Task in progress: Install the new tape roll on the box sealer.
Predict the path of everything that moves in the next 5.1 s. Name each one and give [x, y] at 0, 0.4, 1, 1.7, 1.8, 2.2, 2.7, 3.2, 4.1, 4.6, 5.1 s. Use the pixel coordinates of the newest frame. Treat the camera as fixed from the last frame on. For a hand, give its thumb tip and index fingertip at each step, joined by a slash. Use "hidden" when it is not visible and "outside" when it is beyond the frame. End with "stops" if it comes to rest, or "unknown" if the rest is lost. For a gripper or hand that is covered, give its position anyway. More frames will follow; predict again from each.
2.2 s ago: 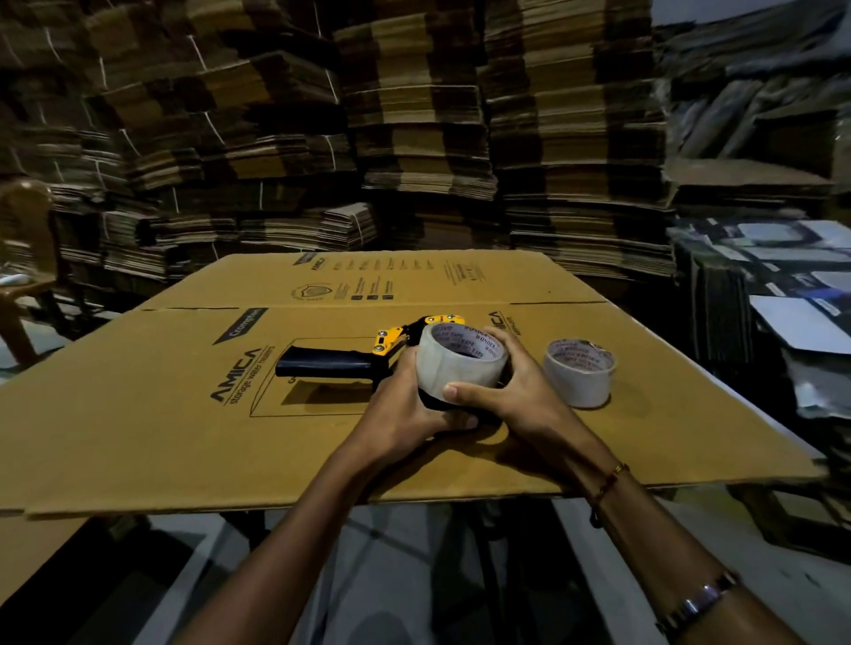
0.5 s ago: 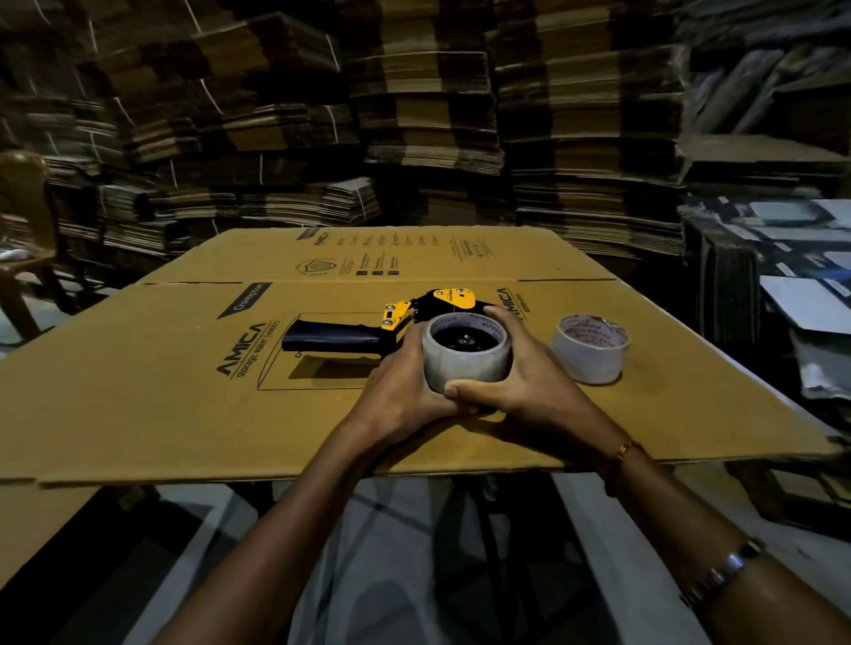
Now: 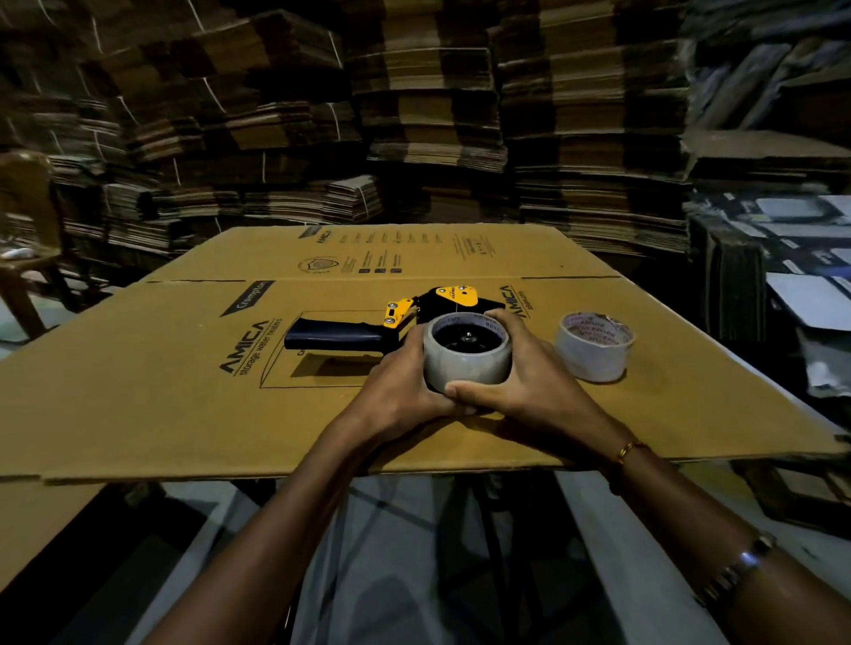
clear tape roll: [467, 351] [468, 352] [467, 360] [467, 359] [468, 359] [471, 353] [475, 343] [458, 314] [449, 309] [441, 313] [444, 317]
yellow and black tape dispenser: [390, 330] [390, 330] [393, 327] [402, 333] [402, 333] [402, 339] [409, 357] [448, 357] [432, 363] [442, 368] [451, 367]
left hand: [479, 410]/[449, 318] [478, 412]/[451, 319] [470, 389]/[446, 321] [385, 337]/[383, 305] [371, 329]/[359, 287] [367, 352]/[363, 318] [419, 403]/[395, 379] [560, 427]/[501, 346] [409, 312]/[408, 312] [407, 311]/[400, 298] [418, 307]/[416, 305]
right hand: [447, 387]/[471, 317] [447, 389]/[471, 316] [461, 367]/[469, 323] [476, 354]/[481, 310] [480, 356]/[474, 321] [486, 349]/[477, 321] [487, 336]/[479, 313] [469, 318]/[470, 295] [451, 348]/[433, 338] [463, 337]/[444, 355] [467, 293]/[469, 311]

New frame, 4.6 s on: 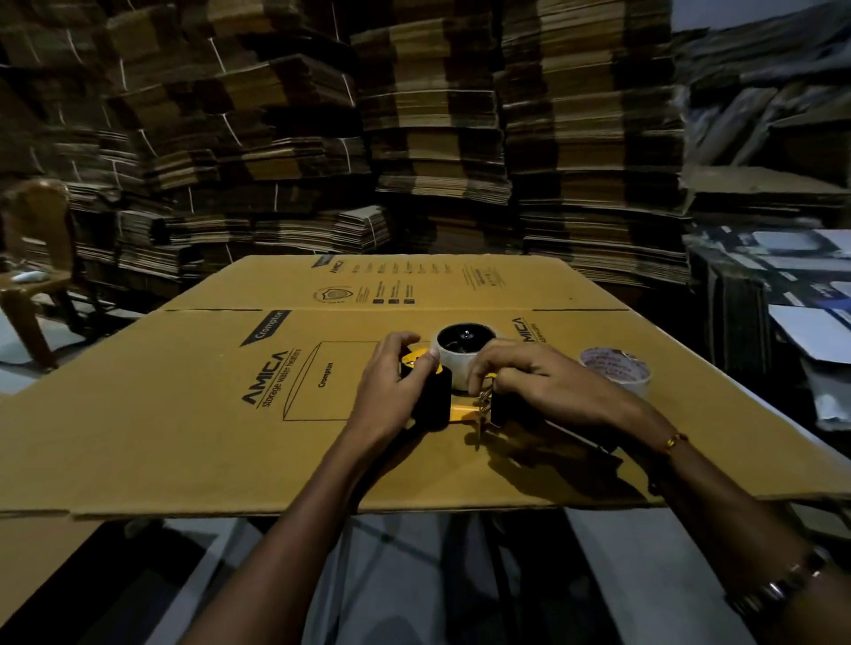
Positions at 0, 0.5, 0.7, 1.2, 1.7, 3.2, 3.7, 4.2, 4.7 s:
clear tape roll: [464, 350] [463, 352] [459, 352] [450, 359] stops
yellow and black tape dispenser: [465, 404] [472, 402] [472, 404] [496, 410] [487, 410] [491, 417] stops
left hand: [430, 347]/[421, 334] [439, 342]/[435, 339] [435, 341]/[431, 345] [470, 368]/[406, 325] [437, 358]/[433, 352] [488, 388]/[472, 361] [489, 405]/[468, 361] stops
right hand: [486, 374]/[469, 392] [488, 330]/[489, 347] [480, 334]/[487, 327] [525, 386]/[496, 345] [495, 392]/[486, 374] [476, 381]/[475, 375] [483, 387]/[495, 395] [489, 387]/[505, 399] [495, 387]/[513, 401]

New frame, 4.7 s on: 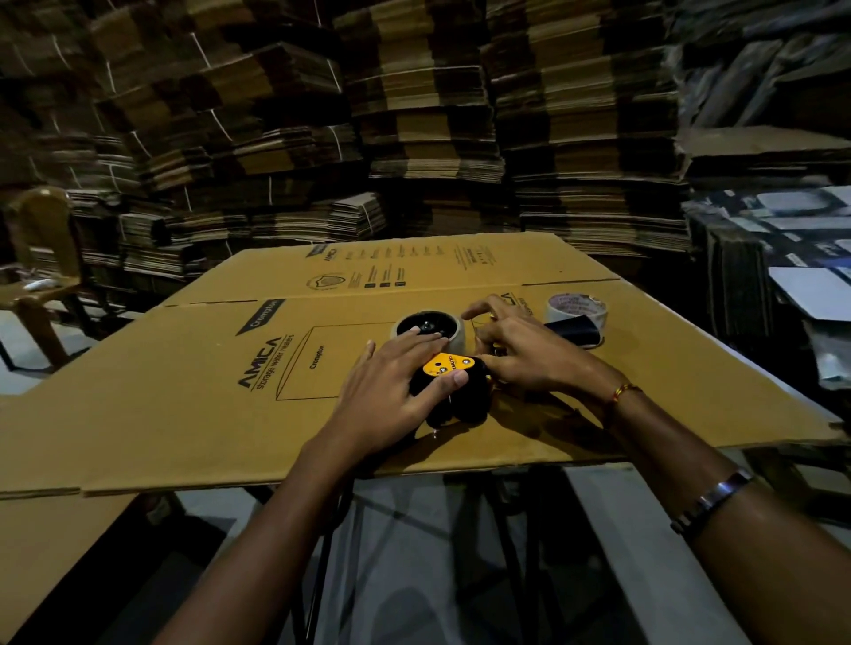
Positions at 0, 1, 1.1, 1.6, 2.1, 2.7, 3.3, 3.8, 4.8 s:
clear tape roll: [429, 330] [437, 332] [438, 332] [442, 336] [445, 336] [447, 338] [450, 340] [438, 346] [441, 336]
yellow and black tape dispenser: [468, 386] [472, 389] [472, 389] [475, 389] [484, 384] [489, 381] [492, 378] [492, 377] [477, 379]
left hand: [457, 372]/[448, 335] [454, 374]/[451, 335] [453, 374]/[450, 337] [454, 376]/[453, 339] [453, 375]/[452, 336] [456, 374]/[451, 338] [474, 402]/[457, 344] [489, 443]/[476, 435] [467, 439]/[456, 451]
right hand: [474, 358]/[491, 370] [482, 369]/[497, 379] [481, 370]/[498, 380] [494, 383]/[500, 394] [510, 396]/[525, 409] [532, 420]/[547, 434] [492, 426]/[509, 444] [476, 423]/[492, 441] [523, 370]/[524, 341]

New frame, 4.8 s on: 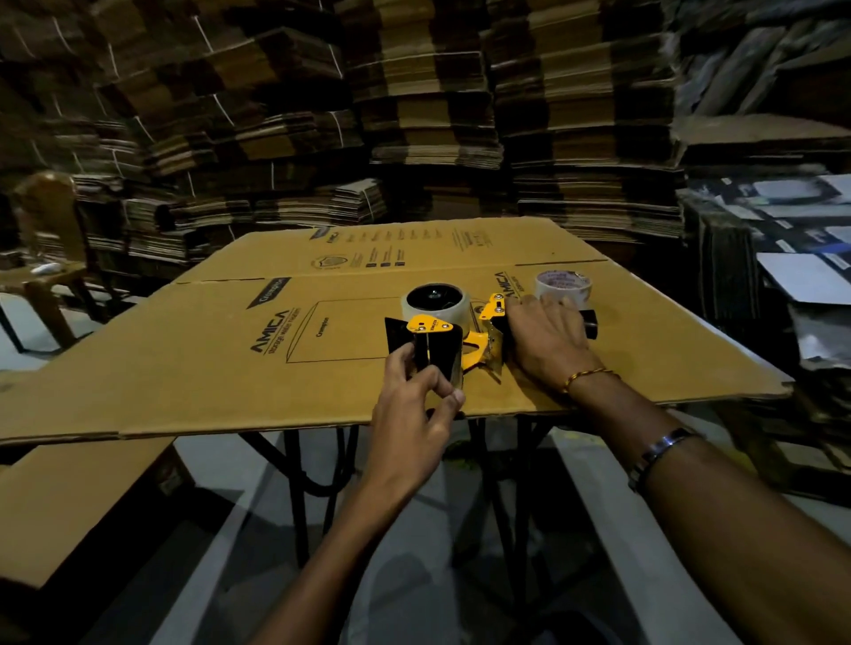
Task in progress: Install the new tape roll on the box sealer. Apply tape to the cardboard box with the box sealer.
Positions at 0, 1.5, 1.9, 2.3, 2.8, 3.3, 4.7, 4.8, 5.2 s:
clear tape roll: [436, 303] [435, 302] [436, 300] [439, 300] [442, 300] [439, 296] [431, 257] [432, 254] [436, 235]
yellow and black tape dispenser: [469, 344] [475, 340] [474, 338] [463, 341] [442, 343] [438, 341] [436, 290] [436, 287] [433, 265]
left hand: [458, 390]/[448, 401] [407, 369]/[401, 379] [407, 350]/[401, 360] [395, 346]/[393, 353] [385, 340]/[385, 346] [386, 339]/[384, 343] [334, 296]/[342, 307] [349, 318]/[355, 327] [369, 273]/[376, 312]
right hand: [511, 336]/[513, 310] [513, 319]/[513, 307] [507, 319]/[511, 308] [499, 334]/[473, 287] [463, 342]/[449, 323] [445, 327]/[456, 321] [453, 254]/[481, 298] [452, 255]/[476, 299] [441, 240]/[450, 276]

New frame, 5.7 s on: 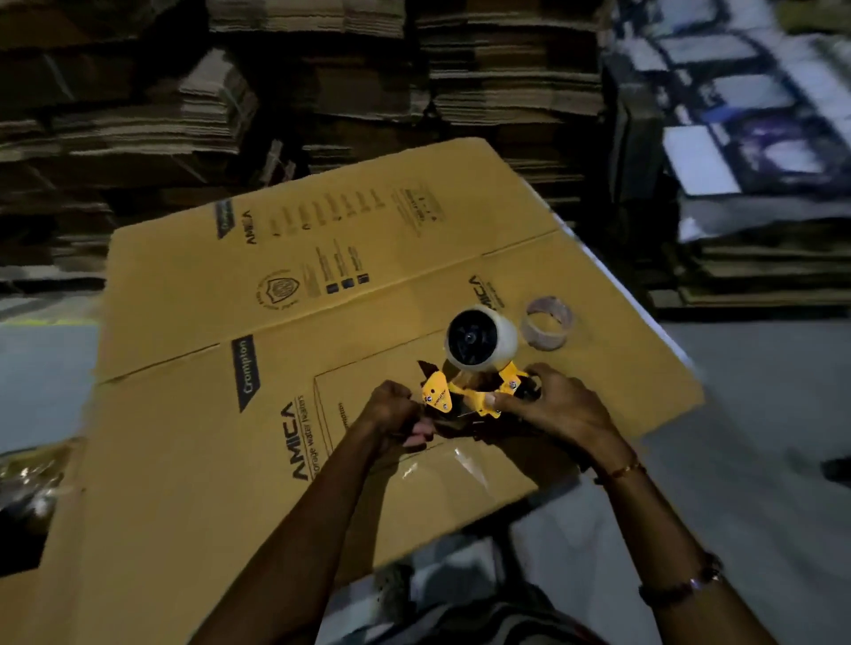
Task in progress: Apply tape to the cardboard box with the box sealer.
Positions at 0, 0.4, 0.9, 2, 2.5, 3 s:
clear tape roll: [480, 339] [538, 384] [562, 432] [539, 433] [464, 456] [435, 498]
yellow and black tape dispenser: [473, 398] [519, 453] [558, 486] [548, 485] [474, 512] [453, 560]
left hand: [417, 417]/[415, 398] [448, 419]/[455, 401] [498, 414]/[508, 404] [497, 418]/[509, 416] [408, 438]/[422, 421] [377, 476]/[393, 460]
right hand: [486, 393]/[512, 383] [519, 487]/[577, 435] [542, 517]/[601, 475] [533, 516]/[579, 470] [462, 544]/[505, 490] [421, 587]/[473, 537]

